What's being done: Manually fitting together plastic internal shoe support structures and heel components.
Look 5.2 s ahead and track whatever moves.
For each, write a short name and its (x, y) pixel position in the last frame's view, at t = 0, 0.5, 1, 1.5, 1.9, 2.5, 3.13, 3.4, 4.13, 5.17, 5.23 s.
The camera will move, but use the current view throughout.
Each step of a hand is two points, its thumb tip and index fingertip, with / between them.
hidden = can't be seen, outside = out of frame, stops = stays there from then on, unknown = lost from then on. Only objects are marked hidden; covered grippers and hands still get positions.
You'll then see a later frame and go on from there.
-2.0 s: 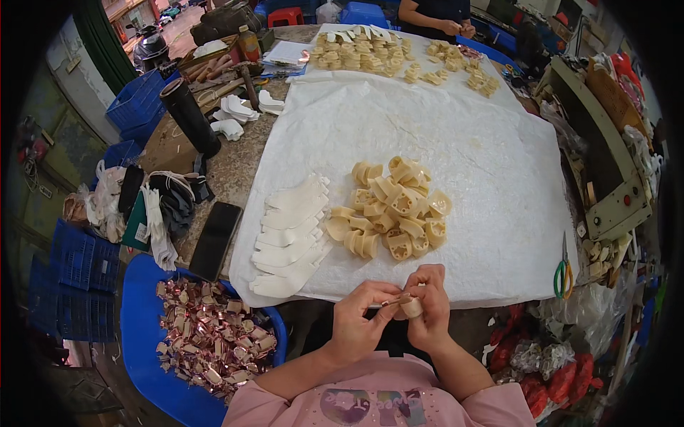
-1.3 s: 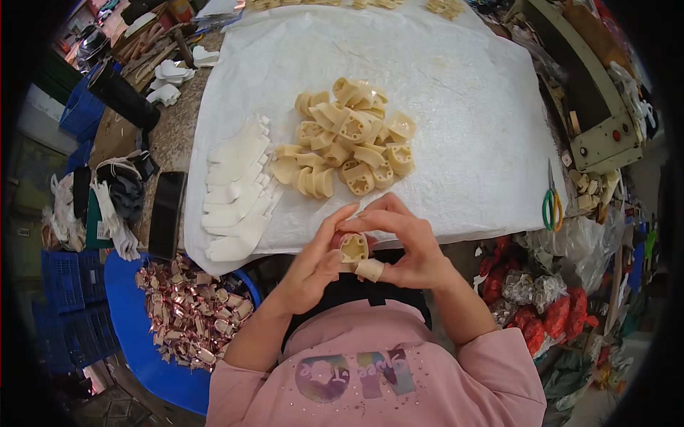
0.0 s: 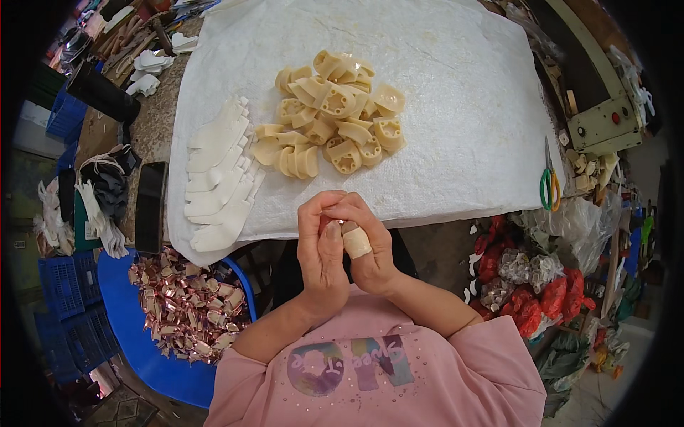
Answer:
beige plastic heel with pink metallic wrap: (340, 228) (322, 215) (341, 223) (340, 226) (333, 219) (294, 223) (157, 305) hidden hidden hidden hidden
white-backed pink metallic heel cover: (217, 236) (217, 236) (217, 236) (217, 236) (217, 236) (217, 236) (217, 236) (214, 232) (253, 168) (309, 206) (309, 207)
left hand: (331, 224)/(319, 184) (288, 217)/(305, 169) (346, 241)/(335, 199) (350, 233)/(330, 203) (352, 220)/(320, 202) (306, 220)/(272, 209) (159, 296)/(138, 291) (204, 266)/(193, 256) (224, 247)/(217, 239) (296, 201)/(322, 191) (294, 201)/(320, 192)
right hand: (344, 232)/(325, 206) (347, 217)/(347, 181) (361, 190)/(346, 201) (353, 202)/(341, 205) (348, 199)/(330, 193) (326, 195)/(306, 182) (252, 249)/(233, 236) (245, 237)/(238, 232) (282, 168)/(274, 157) (411, 149)/(396, 126) (420, 152)/(402, 132)

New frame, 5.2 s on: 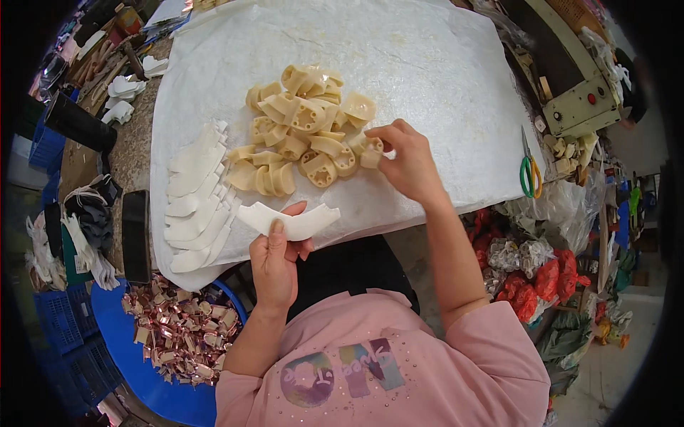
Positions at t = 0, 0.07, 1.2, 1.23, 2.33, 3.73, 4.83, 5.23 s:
white-backed pink metallic heel cover: (289, 223) (289, 223) (283, 224) (282, 225) (290, 232) (290, 237) (316, 242) (330, 250)
beige plastic heel block: (363, 145) (366, 148) (319, 236) (319, 236) (307, 228) (290, 230) (321, 242) (337, 251)
left hand: (275, 219)/(301, 206) (274, 219)/(299, 207) (279, 229)/(300, 207) (280, 232)/(302, 209) (280, 238)/(286, 225) (291, 243)/(288, 243) (312, 252)/(310, 254) (326, 257)/(321, 261)
right hand: (386, 154)/(369, 133) (396, 157)/(376, 138) (337, 231)/(335, 218) (335, 231)/(332, 219) (331, 238)/(319, 234) (324, 253)/(314, 236) (339, 232)/(329, 220) (333, 251)/(320, 219)

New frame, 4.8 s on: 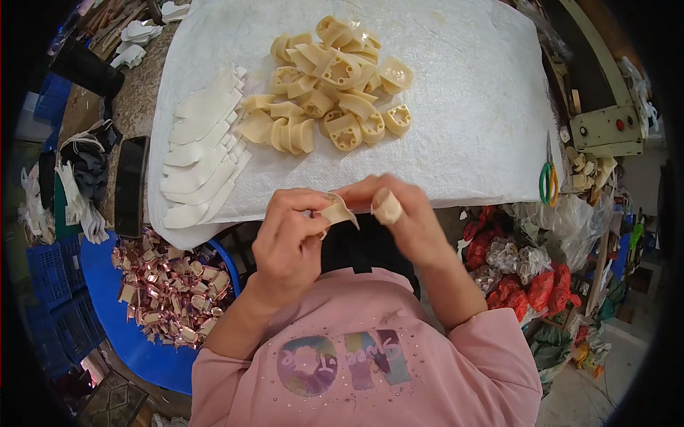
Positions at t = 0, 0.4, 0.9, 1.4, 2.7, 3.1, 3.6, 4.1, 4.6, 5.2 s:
white-backed pink metallic heel cover: (331, 209) (344, 220) (340, 199) (349, 204) (348, 220) (329, 200) (325, 197) (344, 200) (342, 223) (340, 211)
beige plastic heel block: (337, 210) (352, 223) (350, 203) (362, 209) (357, 228) (338, 208) (334, 197) (345, 203) (344, 219) (338, 210)
left hand: (325, 219)/(323, 221) (338, 227)/(334, 231) (343, 204)/(337, 193) (352, 206)/(340, 201) (342, 226)/(347, 170) (322, 202)/(324, 164) (272, 188)/(317, 146) (365, 233)/(322, 159) (340, 226)/(347, 182) (352, 210)/(335, 188)
right hand: (359, 202)/(348, 187) (348, 222)/(337, 185) (350, 198)/(349, 185) (361, 200)/(365, 193) (343, 213)/(340, 215) (345, 215)/(325, 191) (369, 189)/(329, 170) (343, 209)/(343, 179) (348, 200)/(350, 202) (351, 186)/(333, 183)

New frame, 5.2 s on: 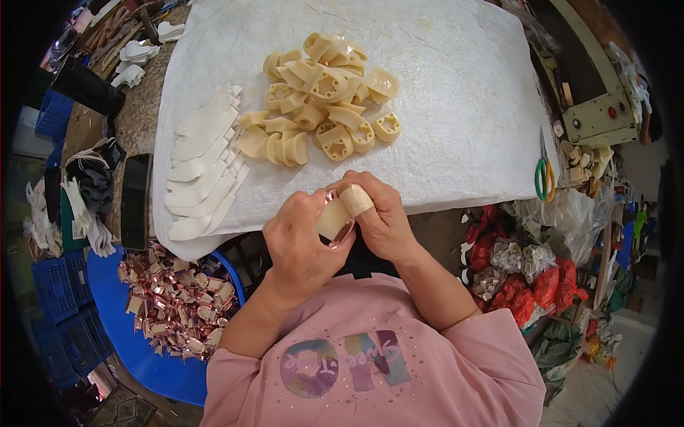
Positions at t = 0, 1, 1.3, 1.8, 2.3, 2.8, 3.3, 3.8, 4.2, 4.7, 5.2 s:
white-backed pink metallic heel cover: (336, 219) (305, 218) (182, 260) hidden hidden hidden hidden hidden hidden hidden hidden
beige plastic heel block: (333, 218) (302, 218) (181, 261) hidden hidden hidden hidden hidden hidden hidden hidden
white-backed pink metallic heel cover: (196, 193) (196, 193) (196, 193) (196, 193) (199, 192) (226, 198) (281, 194) (276, 191) (283, 193) (277, 195) (273, 208)
beige plastic heel block: (387, 127) (387, 127) (387, 127) (387, 127) (387, 127) (387, 127) (384, 130) (407, 143) (427, 152) (324, 212) (319, 221)
left hand: (348, 218)/(329, 197) (305, 216)/(287, 189) (188, 258)/(167, 245) (182, 250)/(165, 235) (217, 208)/(211, 195) (239, 203)/(264, 182) (261, 195)/(280, 172) (256, 192)/(274, 170) (267, 196)/(282, 173) (277, 199)/(303, 179) (281, 213)/(309, 187)
right hand: (345, 194)/(328, 192) (314, 203)/(298, 191) (272, 197)/(256, 180) (219, 190)/(214, 185) (220, 174)/(209, 169) (284, 223)/(278, 214) (394, 142)/(383, 127) (410, 164)/(407, 143) (426, 167)/(433, 146) (343, 211)/(335, 193) (336, 215)/(327, 207)

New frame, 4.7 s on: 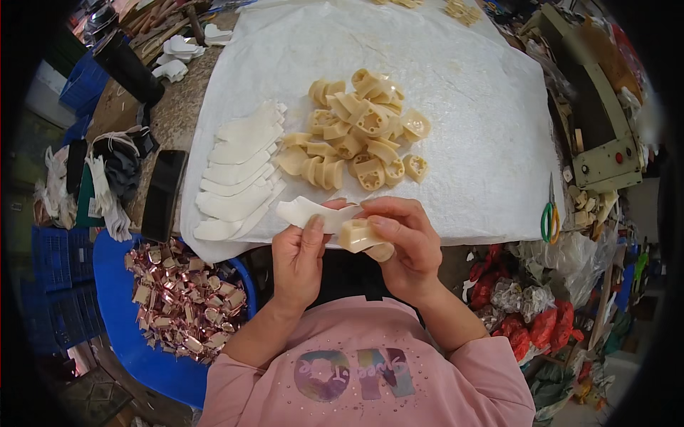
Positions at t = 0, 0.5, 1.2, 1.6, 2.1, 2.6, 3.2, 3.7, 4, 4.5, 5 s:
white-backed pink metallic heel cover: (317, 215) (316, 226) (328, 228) (342, 225) (348, 242) (335, 233) (362, 236) (365, 246) (365, 246) (357, 235) (363, 242)
beige plastic heel block: (358, 235) (352, 243) (345, 228) (352, 226) (354, 245) (338, 226) (369, 241) (370, 250) (371, 249) (367, 239) (371, 248)
left hand: (314, 219)/(337, 204) (317, 231)/(343, 212) (323, 234)/(326, 220) (335, 238)/(340, 223) (359, 242)/(346, 241) (333, 238)/(331, 237) (357, 254)/(360, 251) (356, 257)/(350, 263) (358, 255)/(354, 261) (362, 239)/(358, 231) (363, 238)/(355, 233)
right hand: (372, 237)/(372, 220) (364, 239)/(364, 231) (365, 244)/(353, 235) (367, 235)/(356, 229) (362, 258)/(352, 250) (362, 245)/(367, 225) (397, 240)/(377, 230) (379, 251)/(368, 219) (368, 254)/(359, 217) (366, 236)/(368, 225) (368, 241)/(373, 232)

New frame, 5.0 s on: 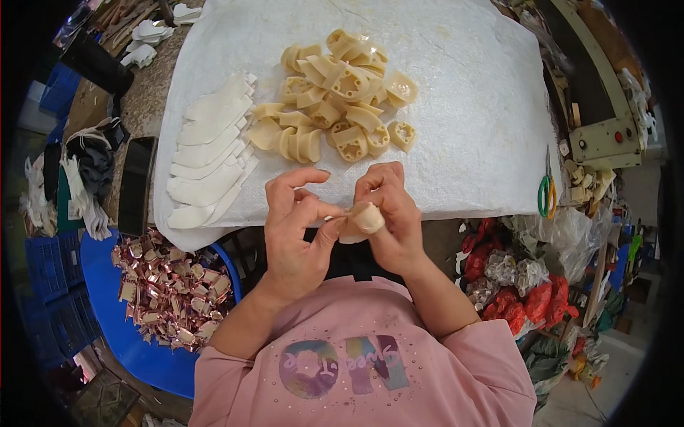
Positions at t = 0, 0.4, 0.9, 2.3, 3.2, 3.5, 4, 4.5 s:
white-backed pink metallic heel cover: (344, 220) (333, 215) (323, 211) (313, 209) (336, 220) (342, 226) (330, 214) (326, 212)
beige plastic heel block: (354, 226) (347, 211) (332, 223) (322, 207) (337, 216) (343, 224) (331, 212) (323, 210)
left hand: (345, 216)/(335, 210) (343, 245)/(344, 223) (319, 219)/(325, 180) (288, 204)/(310, 156) (346, 228)/(342, 192) (359, 233)/(338, 205) (355, 214)/(317, 203) (340, 214)/(309, 201)
right hand: (351, 218)/(355, 208) (350, 226)/(348, 177) (339, 229)/(336, 197) (357, 212)/(353, 174) (352, 197)/(347, 197) (358, 198)/(337, 200) (350, 196)/(328, 185) (341, 195)/(318, 179)

